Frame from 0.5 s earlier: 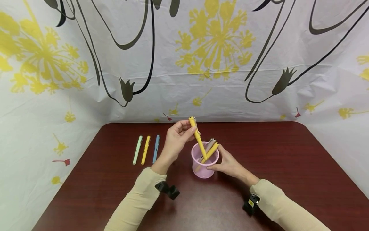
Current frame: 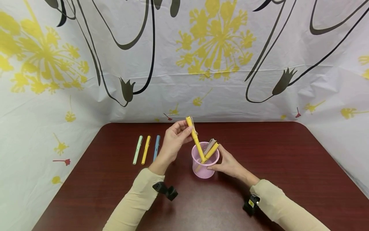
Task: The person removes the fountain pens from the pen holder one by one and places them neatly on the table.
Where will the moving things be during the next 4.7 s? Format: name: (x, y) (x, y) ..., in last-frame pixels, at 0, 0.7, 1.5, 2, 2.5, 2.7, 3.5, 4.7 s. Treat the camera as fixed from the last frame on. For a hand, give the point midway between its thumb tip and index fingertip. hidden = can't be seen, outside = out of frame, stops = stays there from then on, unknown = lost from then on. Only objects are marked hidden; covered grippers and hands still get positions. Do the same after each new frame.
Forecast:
yellow fountain pen: (195, 139) (188, 140) (179, 141) (165, 142) (148, 143) (143, 144) (130, 146) (128, 149)
left hand: (195, 126) (188, 126) (178, 128) (165, 129) (150, 129) (144, 130) (133, 133) (133, 139)

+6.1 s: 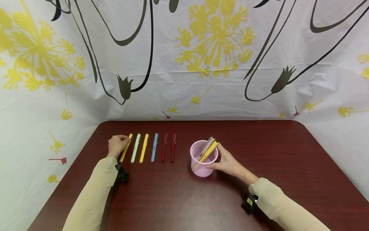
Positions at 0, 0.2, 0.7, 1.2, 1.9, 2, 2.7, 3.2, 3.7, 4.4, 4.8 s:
yellow fountain pen: (206, 155) (206, 155) (206, 155) (206, 155) (206, 155) (206, 155) (206, 155) (206, 155) (211, 151) stops
left hand: (132, 138) (131, 138) (131, 136) (155, 129) (198, 142) (201, 143) (214, 146) (215, 147) (217, 147) stops

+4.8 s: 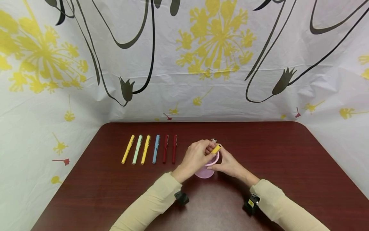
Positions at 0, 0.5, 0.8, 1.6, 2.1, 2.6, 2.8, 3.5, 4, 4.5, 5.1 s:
yellow fountain pen: (214, 152) (213, 152) (213, 151) (207, 152) (202, 144) (194, 137) (191, 136) (176, 136) (158, 139) (147, 142) (134, 143)
left hand: (218, 151) (217, 151) (217, 151) (213, 144) (205, 134) (194, 126) (191, 124) (174, 124) (157, 127) (148, 130) (137, 131)

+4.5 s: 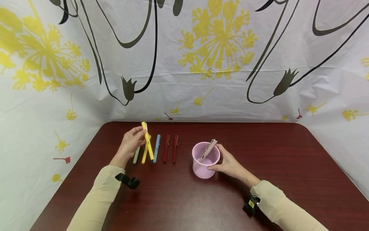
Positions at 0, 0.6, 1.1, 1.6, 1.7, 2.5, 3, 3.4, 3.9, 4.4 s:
yellow fountain pen: (148, 141) (135, 142) (123, 143) (119, 145) stops
left hand: (149, 129) (138, 130) (128, 132) (125, 135) (125, 135) (127, 138) (127, 137) (126, 138) (125, 136) (152, 131)

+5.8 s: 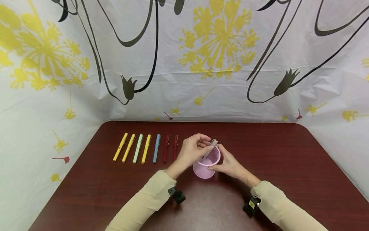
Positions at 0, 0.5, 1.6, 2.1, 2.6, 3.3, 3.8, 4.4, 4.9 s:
pale pink fountain pen: (208, 151) (211, 147) (213, 149) (212, 149) (208, 147) (199, 134) (192, 132) (170, 135) (149, 139)
left hand: (214, 144) (217, 145) (219, 147) (218, 146) (214, 139) (198, 121) (190, 118) (170, 120) (149, 125)

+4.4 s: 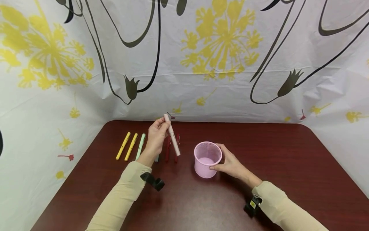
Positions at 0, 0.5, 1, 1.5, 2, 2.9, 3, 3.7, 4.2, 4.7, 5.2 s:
pale pink fountain pen: (172, 135) (152, 138) (139, 139) (128, 140) (118, 140) (109, 144) (109, 144) (114, 144) (118, 139) stops
left hand: (172, 121) (151, 125) (139, 127) (130, 128) (118, 126) (115, 131) (116, 131) (121, 134) (122, 135) (121, 135) (118, 133)

